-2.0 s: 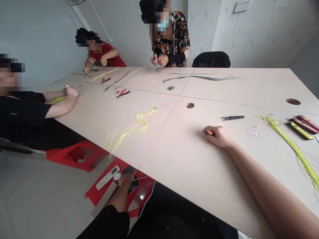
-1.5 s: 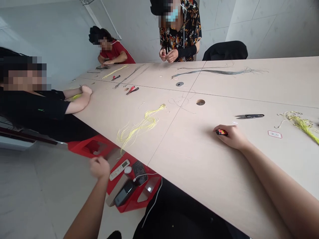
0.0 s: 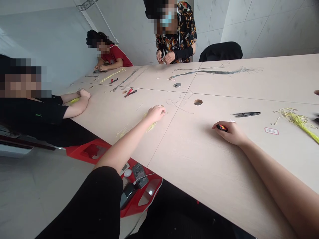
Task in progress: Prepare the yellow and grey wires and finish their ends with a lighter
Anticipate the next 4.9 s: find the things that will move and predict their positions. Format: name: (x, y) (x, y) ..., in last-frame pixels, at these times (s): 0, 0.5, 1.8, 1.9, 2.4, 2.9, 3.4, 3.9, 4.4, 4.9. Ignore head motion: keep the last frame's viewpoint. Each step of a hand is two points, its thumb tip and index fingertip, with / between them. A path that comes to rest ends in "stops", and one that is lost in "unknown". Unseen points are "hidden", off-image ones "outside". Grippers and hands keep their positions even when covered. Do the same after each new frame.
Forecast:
black and orange lighter: (222, 127) (220, 129) (227, 121) (225, 121) (228, 119) (228, 119) (227, 120) (233, 117) (230, 119) (229, 120)
yellow wire with hook: hidden hidden (208, 120) (208, 121) (208, 120) (207, 117) (210, 119) (211, 119) (214, 122) (215, 123)
left hand: (163, 114)/(165, 113) (164, 112)/(168, 113) (208, 119)/(209, 121) (207, 119)/(208, 121) (206, 118)/(208, 122) (204, 117)/(208, 120) (207, 117)/(210, 120) (208, 116)/(209, 119) (212, 119)/(212, 122) (213, 120)/(213, 123)
right hand: (217, 130)/(214, 131) (218, 131)/(214, 132) (217, 121)/(213, 122) (217, 121)/(213, 123) (217, 121)/(214, 123) (217, 121)/(215, 124) (216, 122)/(214, 124) (217, 118)/(214, 120) (215, 122)/(214, 127) (214, 124)/(216, 128)

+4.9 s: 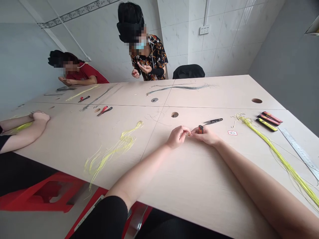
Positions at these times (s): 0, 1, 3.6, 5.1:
left hand: (188, 131)/(189, 134) (188, 130)/(188, 133) (184, 128)/(202, 120) (191, 133)/(190, 136)
right hand: (189, 135)/(192, 138) (190, 134)/(191, 138) (192, 127)/(196, 131) (191, 131)/(193, 134)

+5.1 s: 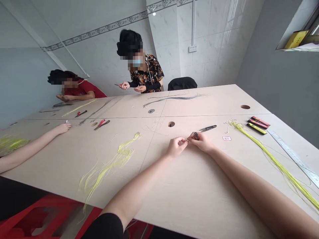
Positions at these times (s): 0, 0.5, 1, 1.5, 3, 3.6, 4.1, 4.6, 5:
black and orange lighter: (196, 136) (195, 137) (196, 132) (190, 139) (197, 135) (198, 136) (196, 135) (190, 138) (189, 142)
left hand: (188, 142)/(187, 144) (188, 141)/(187, 146) (185, 138)/(185, 143) (184, 138)/(183, 143) (185, 140)/(183, 146) (186, 140)/(183, 146) (185, 140)/(182, 145) stops

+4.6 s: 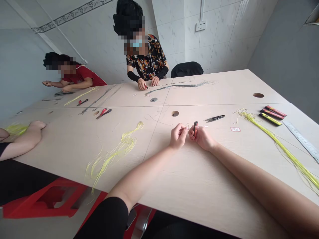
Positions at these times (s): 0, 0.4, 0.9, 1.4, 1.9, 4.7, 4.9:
black and orange lighter: (195, 127) (195, 132) (195, 132) (195, 131) (195, 132) (252, 111) (240, 114)
left hand: (188, 127)/(185, 133) (189, 128)/(186, 134) (190, 129)/(187, 135) (190, 129)/(188, 134) (192, 129)/(188, 134) (190, 136)/(193, 136) (192, 137)/(195, 138)
right hand: (194, 126)/(194, 134) (192, 130)/(197, 138) (192, 131)/(197, 137) (192, 131)/(197, 137) (192, 131)/(197, 137) (255, 112)/(250, 114) unknown

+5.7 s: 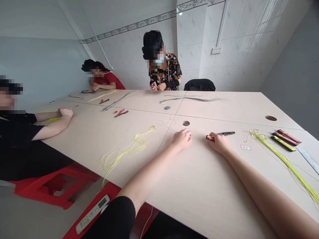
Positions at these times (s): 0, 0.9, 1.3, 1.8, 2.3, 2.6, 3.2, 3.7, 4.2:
black and orange lighter: (210, 137) (208, 139) (208, 139) (209, 139) (208, 139) (210, 140) (203, 144) (201, 145) (201, 145)
yellow wire with hook: hidden (163, 134) (175, 136) (184, 143) (183, 144) (185, 140) (192, 144) stops
left hand: (188, 137)/(190, 137) (161, 133)/(158, 134) (173, 138)/(176, 135) (183, 143)/(188, 141) (182, 144)/(182, 145) (185, 141)/(185, 143) (190, 144)/(190, 146) stops
right hand: (210, 140)/(210, 140) (210, 141)/(209, 140) (210, 141)/(209, 140) (210, 141)/(209, 140) (210, 141)/(208, 140) (207, 142)/(205, 141) (197, 146)/(195, 148) (195, 148)/(195, 150) (196, 148)/(198, 151)

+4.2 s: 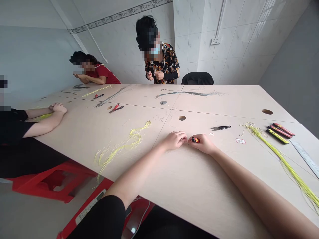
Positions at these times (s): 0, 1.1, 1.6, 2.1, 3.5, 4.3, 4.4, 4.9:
yellow wire with hook: (188, 140) (191, 137) (190, 138) (191, 138) (186, 130) (192, 132) stops
left hand: (185, 140)/(186, 142) (190, 138)/(187, 139) (190, 139)/(189, 142) (192, 139)/(188, 141) (187, 130)/(185, 134) (193, 131)/(191, 134) stops
right hand: (191, 143)/(192, 146) (193, 139)/(196, 141) (193, 138)/(195, 141) (193, 138)/(193, 140) (190, 137)/(194, 146) (195, 134)/(199, 140) stops

